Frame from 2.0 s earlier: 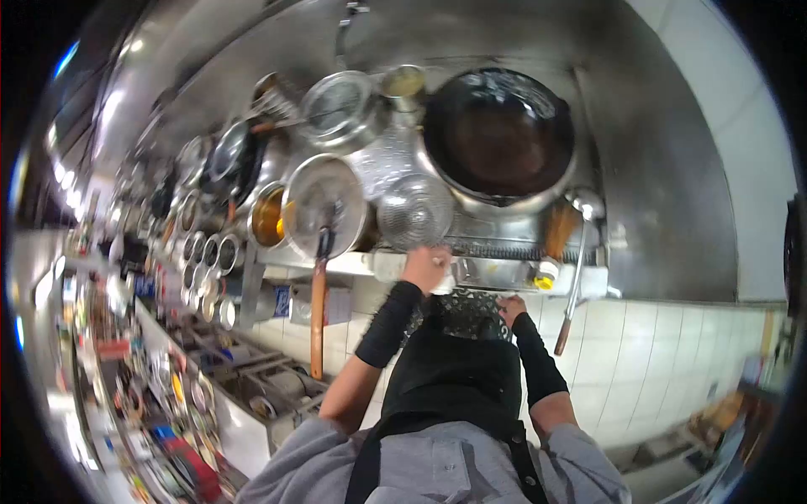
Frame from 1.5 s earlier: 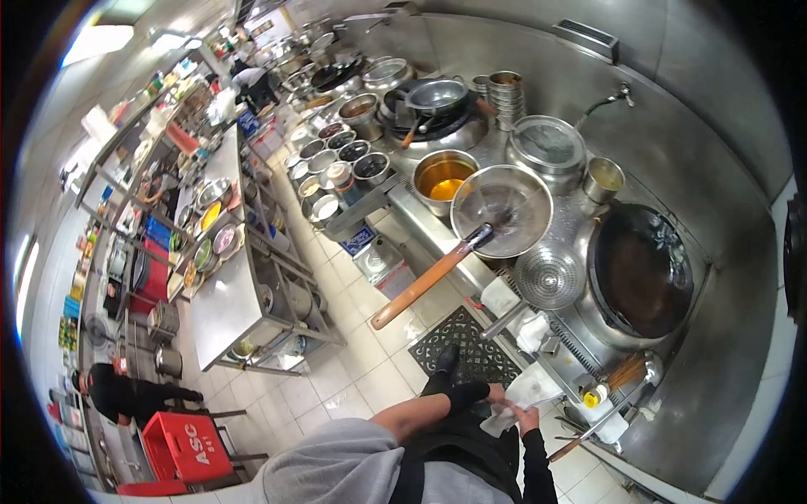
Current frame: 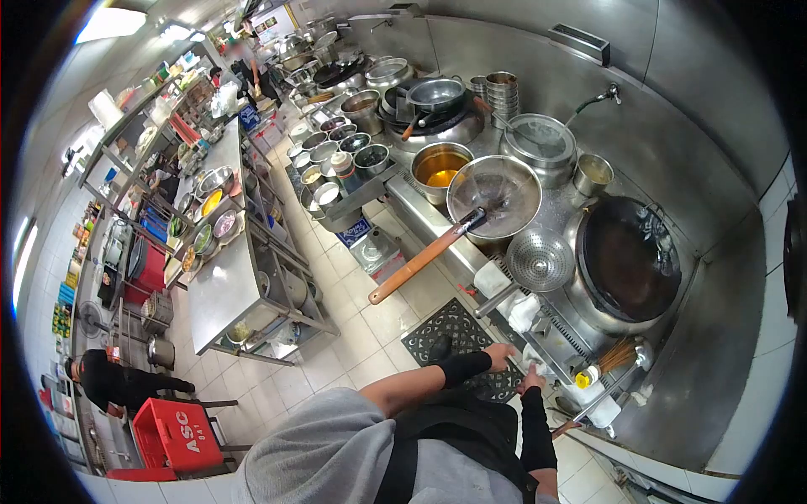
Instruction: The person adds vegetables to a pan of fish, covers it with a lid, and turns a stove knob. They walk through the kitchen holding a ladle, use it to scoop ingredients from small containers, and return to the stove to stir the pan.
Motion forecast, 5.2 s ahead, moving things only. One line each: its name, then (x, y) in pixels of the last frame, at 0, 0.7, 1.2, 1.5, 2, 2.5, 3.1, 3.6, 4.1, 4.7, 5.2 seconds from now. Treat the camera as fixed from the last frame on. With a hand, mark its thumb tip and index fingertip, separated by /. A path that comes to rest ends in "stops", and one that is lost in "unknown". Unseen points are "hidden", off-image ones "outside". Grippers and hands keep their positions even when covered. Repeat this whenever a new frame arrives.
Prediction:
left hand: (505, 364)/(513, 356) (523, 367)/(515, 367) (521, 369)/(510, 363) (540, 371)/(531, 369) (533, 364)/(524, 365) (536, 373)/(525, 371) (430, 339)/(424, 335) (404, 362)/(398, 363) (416, 357)/(409, 356) (443, 321)/(442, 316) (462, 298)/(459, 296)
right hand: (530, 363)/(526, 371) (513, 365)/(502, 373) (538, 380)/(532, 380) (538, 380)/(536, 378) (547, 372)/(523, 363) (542, 374)/(525, 366) (538, 421)/(536, 416) (514, 440)/(517, 437) (532, 432)/(536, 427) (534, 433)/(534, 430) (533, 454)/(533, 451)

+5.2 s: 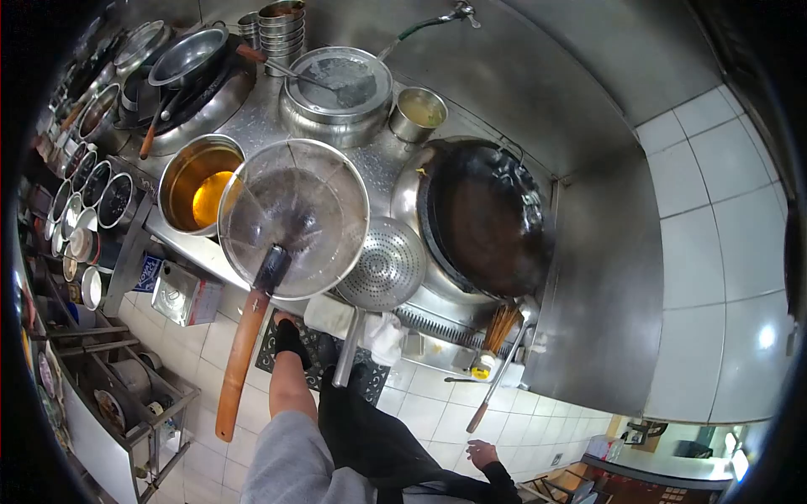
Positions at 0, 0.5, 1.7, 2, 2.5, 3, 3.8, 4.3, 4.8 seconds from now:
long steel ladle with wooden handle: (507, 362) (506, 361) (521, 356) (544, 337) (151, 440) hidden hidden hidden hidden
small metal spoon: hidden hidden hidden hidden hidden hidden hidden (47, 269) (32, 248)
left hand: (293, 314)/(289, 312) (290, 325)/(289, 327) (323, 436)/(314, 429) (337, 462)/(336, 456) outside unknown
right hand: (469, 449)/(467, 444) (472, 423)/(469, 421) (483, 406)/(486, 413) (485, 402)/(482, 407) outside (150, 496)/(158, 493) (56, 252)/(62, 249) (46, 267)/(50, 265) (31, 239)/(35, 238)

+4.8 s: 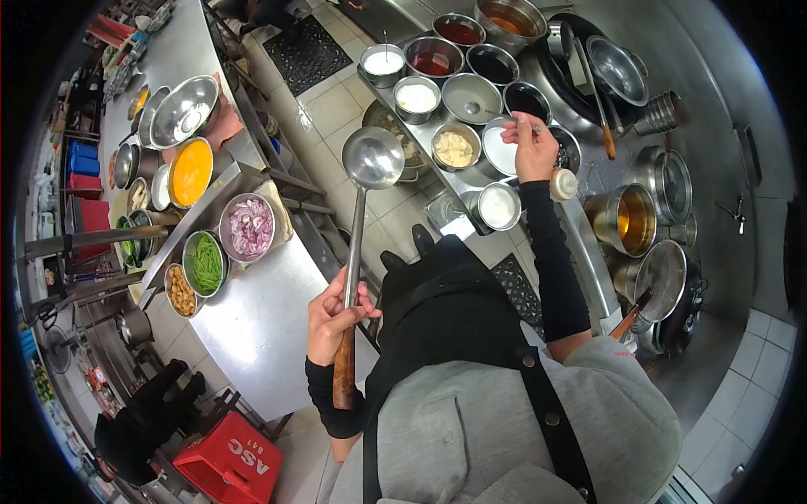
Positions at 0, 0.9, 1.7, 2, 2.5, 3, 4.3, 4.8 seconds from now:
long steel ladle with wooden handle: (356, 246) (397, 182) (348, 223) (331, 217) (339, 173) (362, 129) (360, 140) (352, 157)
small metal spoon: (487, 112) (546, 174) (408, 58) (397, 62) (400, 64) (413, 60) (451, 74) (441, 57)
left hand: (361, 313)/(359, 266) (383, 256)/(385, 214) (362, 302)/(352, 248) (350, 299)/(339, 246) (348, 235)/(343, 198) (363, 161)/(367, 138) (360, 192)/(362, 165) (355, 211)/(355, 181)
right hand: (523, 117)/(514, 116) (572, 189)/(564, 183) (423, 54)/(420, 58) (417, 56)/(410, 60) (424, 62)/(416, 63) (440, 59)/(429, 61) (459, 66)/(447, 69) (475, 64)/(464, 63)

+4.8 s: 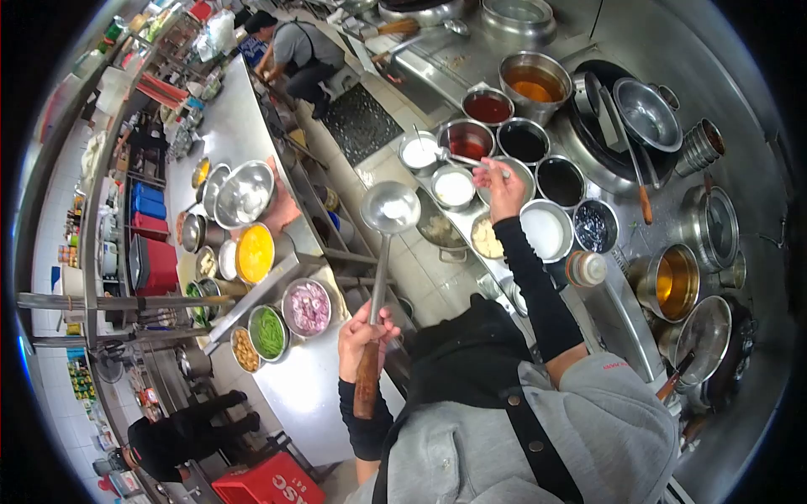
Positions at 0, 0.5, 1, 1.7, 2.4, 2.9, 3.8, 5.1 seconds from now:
long steel ladle with wooden handle: (380, 280) (378, 286) (377, 286) (387, 262) (380, 262) (379, 251) (385, 272) (404, 306)
small metal spoon: (462, 159) (433, 159) (424, 158) (436, 154) (438, 159) (462, 185) (463, 194) hidden
left hand: (382, 327)/(384, 299) (384, 336)/(384, 303) (384, 332)/(385, 299) (387, 298)/(394, 273) (381, 297)/(388, 275) (376, 285)/(387, 263) (382, 312)/(391, 284) (388, 352)/(400, 324)
right hand: (493, 162)/(484, 161) (449, 156)/(444, 157) (440, 153)/(434, 155) (454, 152)/(448, 154) (460, 158)/(453, 157) (471, 178)/(467, 179) (485, 199)/(477, 197) (549, 274)/(544, 268)

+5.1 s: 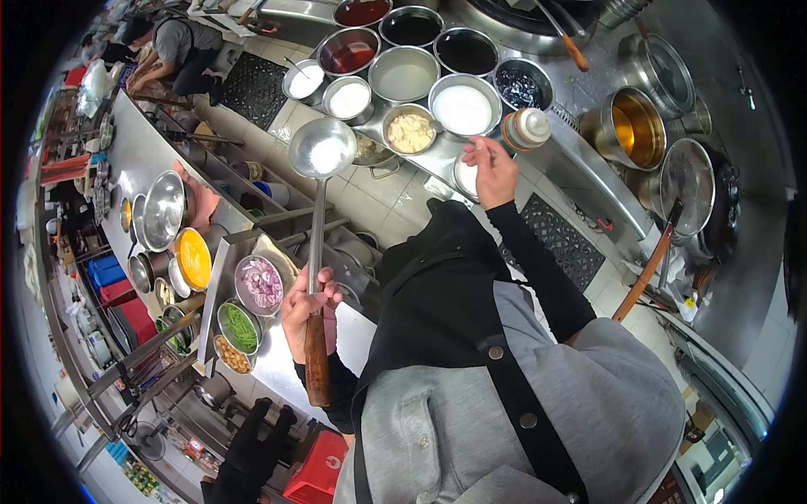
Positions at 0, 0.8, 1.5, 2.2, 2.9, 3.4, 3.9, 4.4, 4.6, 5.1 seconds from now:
long steel ladle with wooden handle: (317, 239) (361, 355) (398, 495) (310, 478) (223, 456) (166, 412) (118, 355) (90, 301) (78, 284) (68, 265)
left hand: (317, 298)/(323, 261) (390, 391)/(373, 354) (434, 501)/(415, 488) (343, 467)/(342, 458) (265, 432)/(266, 428) (222, 386)/(218, 379) (162, 340)/(163, 335) (148, 329)/(149, 327) (136, 328)/(138, 326) (117, 286)/(119, 284)
right hand: (480, 143)/(472, 140) (496, 177)/(499, 169) (417, 460)/(422, 454) (324, 481)/(329, 480) (237, 467)/(242, 468) (176, 425)/(180, 426) (125, 366)/(127, 367) (93, 311)/(94, 311) (81, 292)/(82, 291) (70, 272)/(70, 271)

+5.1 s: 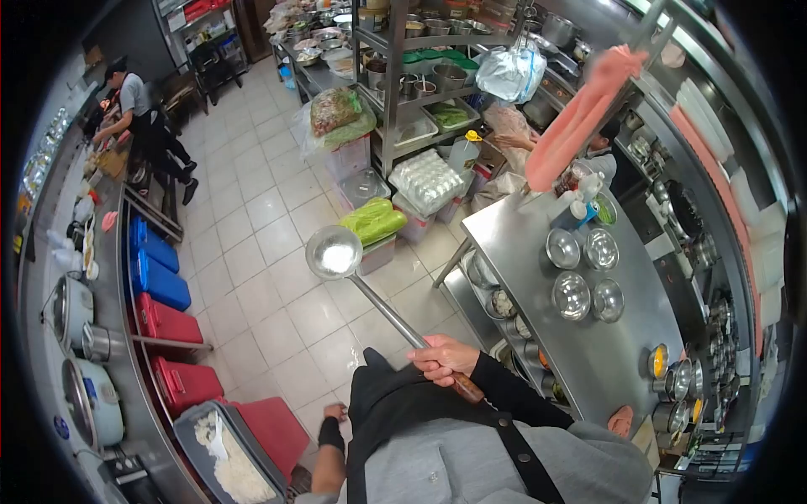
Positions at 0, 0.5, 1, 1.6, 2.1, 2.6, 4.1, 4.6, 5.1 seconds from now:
long steel ladle with wooden handle: (388, 315) (340, 210) (309, 147) (227, 117) (210, 95) (192, 84) (200, 38) (227, 21) (252, 5)
left hand: (345, 410)/(346, 406) (292, 317)/(296, 315) (285, 332)/(289, 333) (217, 230)/(219, 230) (194, 218)/(197, 217) (182, 187)/(184, 189) (181, 97)/(181, 99) (210, 54)/(211, 55) outside
right hand: (410, 355)/(424, 356) (353, 241)/(370, 245) (316, 167)/(326, 167) (225, 126)/(229, 126) (208, 101)/(212, 101) (192, 87)/(195, 85) (198, 41)/(200, 40) (222, 24)/(222, 24) (247, 7)/(247, 8)

